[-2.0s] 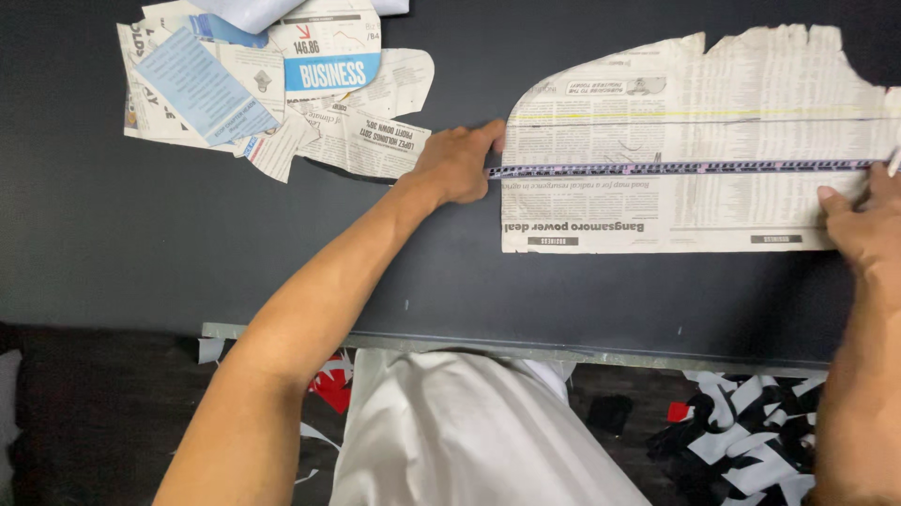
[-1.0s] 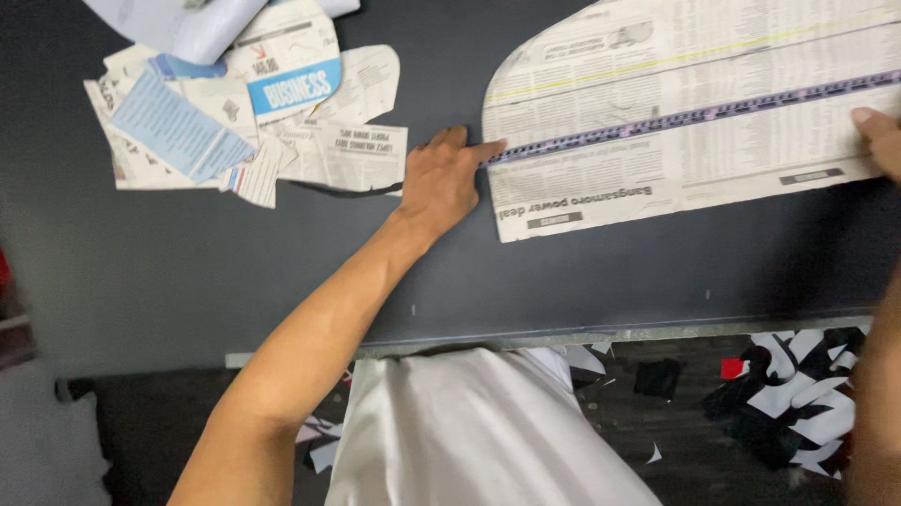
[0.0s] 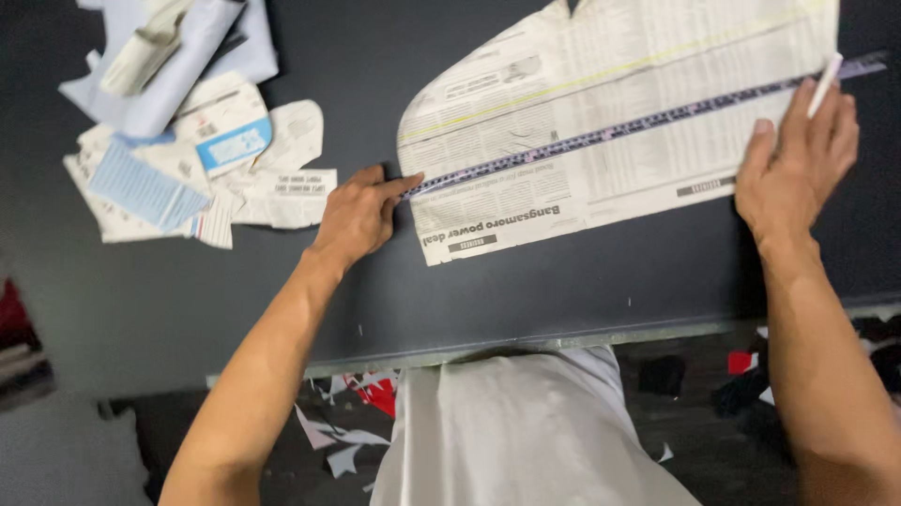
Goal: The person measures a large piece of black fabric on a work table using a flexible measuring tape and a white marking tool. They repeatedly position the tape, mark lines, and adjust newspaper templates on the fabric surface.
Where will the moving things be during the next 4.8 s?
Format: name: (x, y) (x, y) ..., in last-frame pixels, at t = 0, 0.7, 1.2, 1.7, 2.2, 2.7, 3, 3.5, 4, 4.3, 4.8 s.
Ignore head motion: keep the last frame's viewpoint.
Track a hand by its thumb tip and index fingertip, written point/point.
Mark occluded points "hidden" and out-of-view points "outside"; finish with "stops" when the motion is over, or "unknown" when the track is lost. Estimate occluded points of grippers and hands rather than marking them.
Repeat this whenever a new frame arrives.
measuring tape: (626, 129) (622, 151) (628, 124) (629, 121) (626, 123) (625, 124) (631, 122) (635, 119) (626, 122) stops
white marking pencil: (825, 83) (822, 89) (834, 67) (836, 65) (837, 71) (838, 69) (842, 68) (844, 67) (827, 70) stops
left hand: (391, 200)/(417, 178) (395, 230)/(422, 181) (394, 193)/(422, 172) stops
right hand: (768, 133)/(810, 93) (782, 152)/(803, 123) (777, 120)/(817, 85) (771, 122)/(812, 85) (774, 119)/(822, 78) (776, 117)/(824, 75) (776, 117)/(822, 75) (777, 116)/(827, 72) (772, 133)/(806, 96) stops

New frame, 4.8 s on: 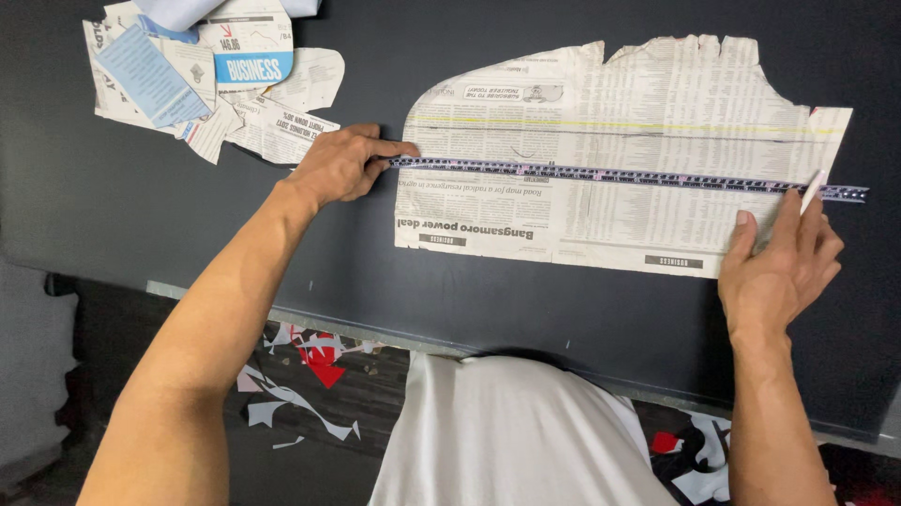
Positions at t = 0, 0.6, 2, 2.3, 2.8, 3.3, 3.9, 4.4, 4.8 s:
measuring tape: (617, 176) (603, 175) (605, 186) (536, 132) (359, 147) (340, 156) (336, 170) (342, 156) (363, 122)
white marking pencil: (811, 191) (813, 191) (844, 181) (863, 110) (552, 102) (328, 220) (321, 231) (325, 158) outside
left hand: (383, 166)/(416, 154) (378, 169)/(414, 153) (388, 200)/(389, 194) (387, 327)/(388, 323) (332, 316)/(328, 321) (329, 321)/(326, 323) (325, 326)/(324, 323) stops
right hand: (752, 237)/(789, 212) (753, 236)/(792, 210) (765, 221)/(824, 185) (775, 185)/(830, 126) (554, 169)/(546, 117) (367, 245)/(335, 230) (353, 253)/(323, 242) (362, 185)/(336, 171) outside

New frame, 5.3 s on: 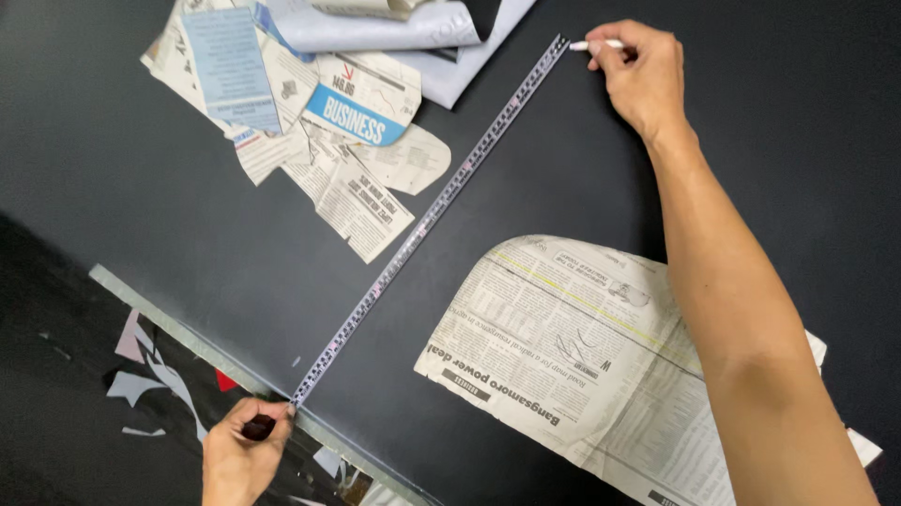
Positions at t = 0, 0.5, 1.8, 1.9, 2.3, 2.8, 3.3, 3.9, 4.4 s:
measuring tape: (436, 211) (434, 213) (409, 250) (409, 247) (465, 278) (629, 443) (639, 412) stops
white marking pencil: (594, 45) (591, 45) hidden hidden (873, 464) outside (810, 503) outside (790, 504)
large newspaper template with yellow line: (619, 387) (619, 387) (619, 387) (619, 387) (630, 398) (645, 392) stops
left hand: (289, 419)/(288, 413) (289, 421)/(289, 415) (287, 415)/(281, 412) (288, 414)/(284, 409) (309, 411)/(308, 410) (411, 334)/(415, 330) (418, 296)/(424, 287) (423, 288)/(426, 282) (425, 296)/(428, 292)

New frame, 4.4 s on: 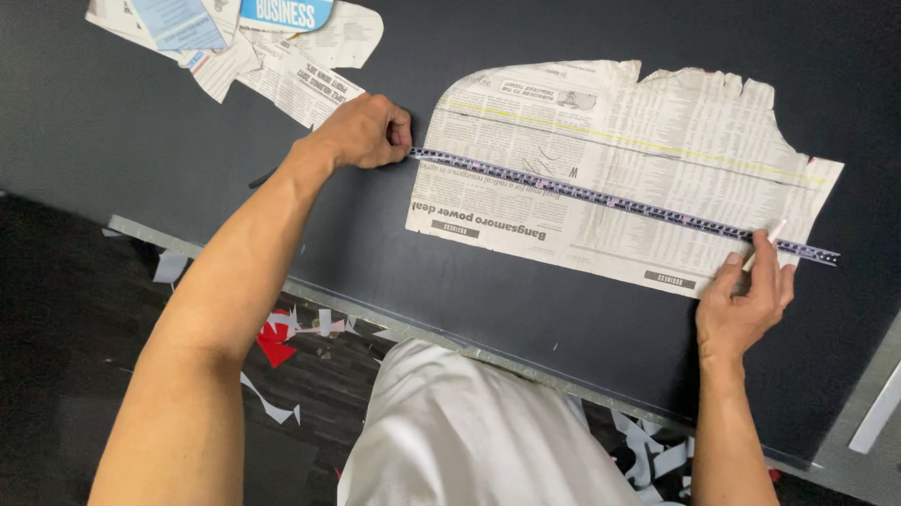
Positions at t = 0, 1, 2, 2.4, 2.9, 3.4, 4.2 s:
measuring tape: (612, 201) (640, 208) (889, 303) (900, 304) outside stops
white marking pencil: (769, 239) outside outside outside outside outside outside
left hand: (399, 153)/(400, 148) (469, 341)/(472, 335) (785, 463)/(780, 461) stops
right hand: (734, 263)/(756, 234) outside outside outside outside outside outside

